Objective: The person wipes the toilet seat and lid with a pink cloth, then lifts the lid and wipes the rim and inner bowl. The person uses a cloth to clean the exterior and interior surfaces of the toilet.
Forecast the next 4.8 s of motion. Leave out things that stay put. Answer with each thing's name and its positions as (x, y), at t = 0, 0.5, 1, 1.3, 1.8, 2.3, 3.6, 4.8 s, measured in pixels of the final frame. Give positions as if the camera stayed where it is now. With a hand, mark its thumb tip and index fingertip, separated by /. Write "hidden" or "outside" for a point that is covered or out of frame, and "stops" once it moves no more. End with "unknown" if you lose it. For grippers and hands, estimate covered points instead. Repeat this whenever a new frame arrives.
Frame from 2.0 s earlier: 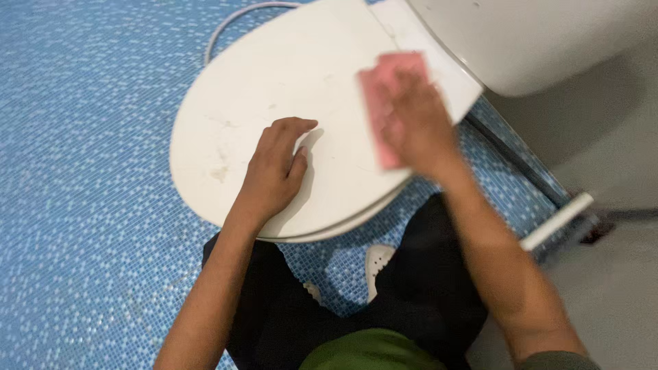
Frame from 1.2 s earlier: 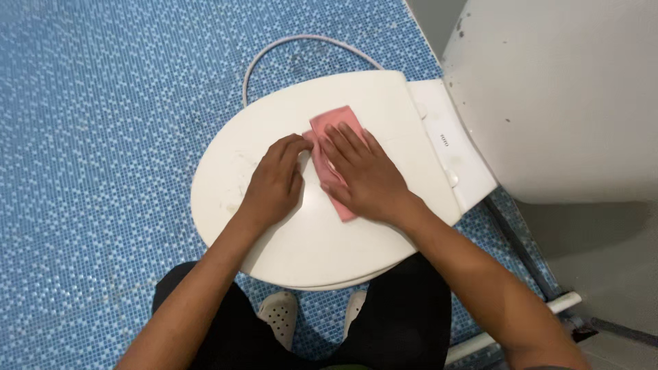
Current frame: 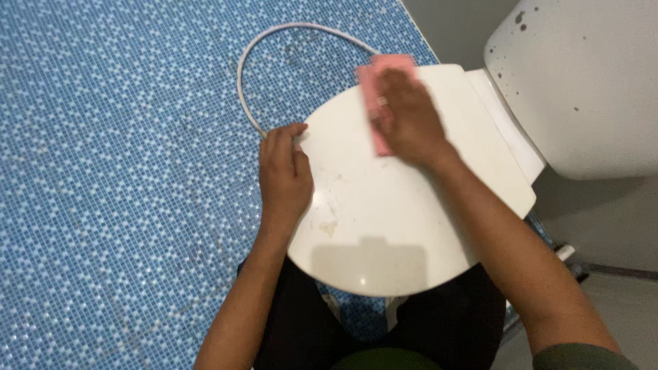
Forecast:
pink cloth: (390, 103) (417, 93) (422, 140) (331, 140) (313, 123) (372, 109) (476, 139) (405, 125)
left hand: (296, 149)/(305, 129) (277, 147)/(289, 129) (317, 150)/(326, 127) (281, 154)/(285, 139) (261, 167)/(266, 158) (342, 135)/(351, 124) (434, 125)/(446, 98) (363, 130)/(367, 103)
right hand: (372, 109)/(382, 70) (396, 100)/(408, 64) (407, 158)/(409, 115) (327, 156)/(319, 118) (296, 139)/(292, 101) (362, 126)/(357, 86) (474, 154)/(471, 116) (394, 136)/(389, 106)

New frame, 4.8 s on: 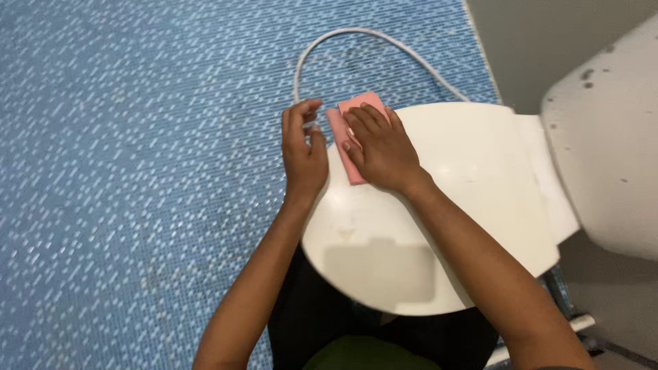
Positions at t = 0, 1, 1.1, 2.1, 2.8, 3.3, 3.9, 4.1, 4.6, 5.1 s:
pink cloth: (360, 136) (302, 193) (320, 196) (419, 194) (565, 170) (573, 152) (544, 132) (469, 202) (408, 164) (423, 99)
left hand: (313, 133)/(318, 106) (256, 160)/(265, 144) (258, 160)/(268, 144) (403, 158)/(431, 145) (489, 168)/(530, 159) (484, 168)/(524, 159) (472, 153)/(512, 138) (443, 141)/(477, 124) (375, 121)/(403, 100) (384, 94)/(402, 80)
right hand: (345, 144)/(348, 114) (299, 210)/(294, 165) (318, 218)/(312, 176) (405, 200)/(414, 166) (558, 181)/(606, 161) (558, 158)/(623, 138) (523, 139)/(560, 101) (437, 210)/(454, 152) (387, 198)/(402, 135) (397, 116)/(432, 58)

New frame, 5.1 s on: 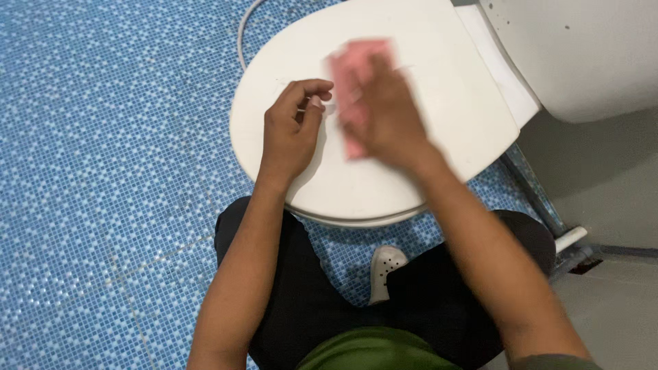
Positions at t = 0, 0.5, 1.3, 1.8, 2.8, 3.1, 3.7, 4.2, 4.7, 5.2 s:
pink cloth: (362, 96) (392, 147) (320, 126) (484, 82) (466, 92) (479, 169) (452, 179) (378, 166) (332, 178) (273, 116)
left hand: (316, 100)/(329, 84) (300, 108)/(315, 89) (282, 115)/(298, 90) (371, 102)/(399, 75) (411, 117)/(446, 93) (402, 116)/(432, 96) (350, 129)/(367, 108) (308, 139)/(318, 117) (283, 129)/(296, 109) (226, 136)/(234, 119)
right hand: (342, 117)/(359, 57) (376, 193)/(383, 129) (312, 171)/(307, 111) (471, 86)/(479, 55) (445, 108)/(467, 69) (462, 188)/(477, 140) (438, 190)/(455, 150) (378, 187)/(373, 144) (334, 202)/(323, 159) (265, 139)/(264, 94)

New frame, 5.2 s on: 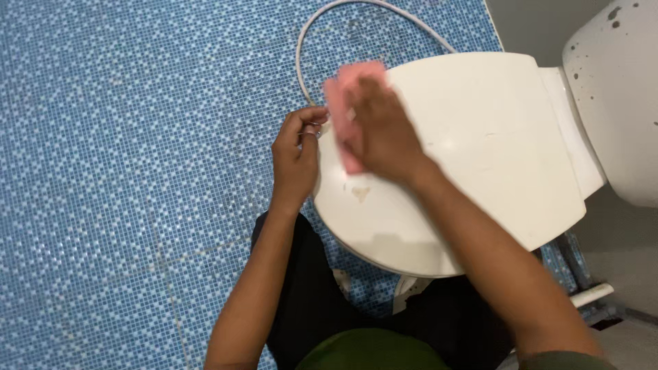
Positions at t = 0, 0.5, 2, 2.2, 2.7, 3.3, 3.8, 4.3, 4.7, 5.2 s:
pink cloth: (356, 113) (342, 102) (478, 126) (421, 171) (366, 132) (314, 172) (409, 210) (486, 261) (624, 280) outside
white toilet lid: (450, 162) (450, 162) (450, 162) (450, 162) (450, 162) (450, 162) (450, 162) (470, 178) (495, 155) (627, 108)
left hand: (310, 127)/(322, 111) (288, 136)/(301, 123) (383, 161)/(393, 134) (383, 162)/(391, 133) (332, 113)/(333, 99) (287, 141)/(293, 126) (328, 194)/(303, 160) (342, 272)/(327, 238) (533, 291)/(547, 255) outside
right hand: (343, 136)/(351, 89) (328, 120)/(334, 74) (455, 123)/(470, 95) (419, 182)/(422, 151) (361, 123)/(367, 113) (305, 197)/(293, 160) (391, 274)/(402, 206) (449, 290)/(484, 257) (613, 294)/(635, 271) outside

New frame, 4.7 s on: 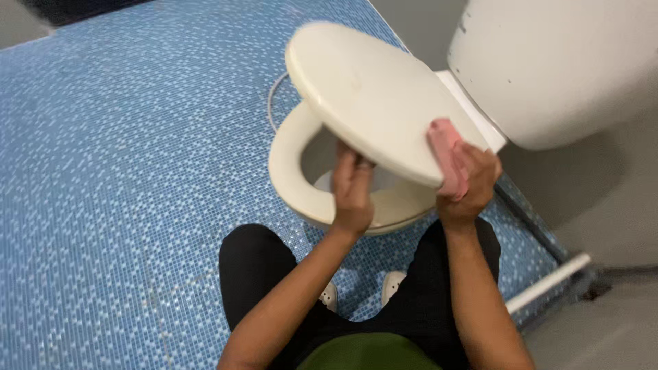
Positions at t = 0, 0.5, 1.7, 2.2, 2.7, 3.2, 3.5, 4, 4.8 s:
pink cloth: (448, 156) (547, 178) (619, 171) (453, 102) (376, 87) (254, 83) (287, 44) (268, 55) (286, 41)
white toilet lid: (378, 103) (484, 62) (500, 83) (504, 74) stops
left hand: (367, 159)/(371, 131) (501, 153)/(534, 103) (518, 173)/(554, 143) (329, 136)/(345, 106) (264, 104)/(270, 78) (198, 94)/(205, 78) (205, 96)/(209, 78) (201, 121)/(197, 104) (211, 103)/(215, 85)
right hand: (441, 167)/(456, 150) (527, 150)/(551, 143) (588, 165)/(620, 149) (434, 115)/(457, 88) (362, 131)/(378, 83) (270, 103)/(255, 67) (289, 62)/(287, 28) (274, 74)/(268, 39) (286, 59)/(293, 29)

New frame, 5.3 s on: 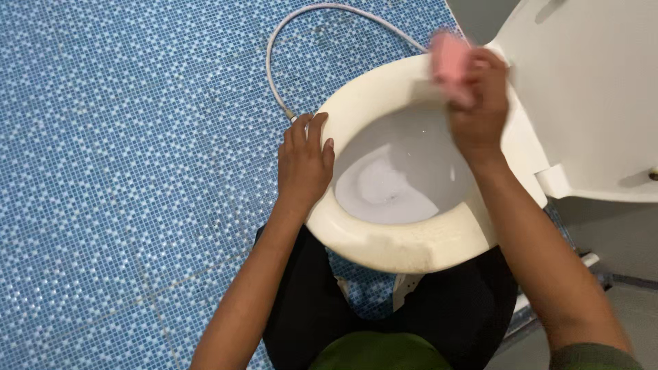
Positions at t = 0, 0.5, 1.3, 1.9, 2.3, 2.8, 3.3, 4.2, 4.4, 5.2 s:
pink cloth: (451, 68) (359, 120) (433, 42) (342, 93) (348, 128) (368, 122) (361, 105) (451, 125) (417, 119) (449, 104)
left hand: (331, 141)/(323, 112) (321, 141)/(315, 119) (303, 116)/(303, 92) (283, 69)/(298, 61) (296, 70)/(308, 61) (324, 50)/(335, 52) (339, 67)/(347, 64) (341, 73)/(349, 72) (350, 76)/(357, 72) (383, 81)/(392, 79)
right hand: (449, 87)/(462, 82) (344, 143)/(330, 116) (392, 48)/(389, 13) (330, 117)/(314, 90) (353, 159)/(328, 131) (362, 156)/(337, 128) (348, 148)/(323, 126) (439, 163)/(410, 150) (393, 151)/(374, 121) (420, 129)/(397, 118)

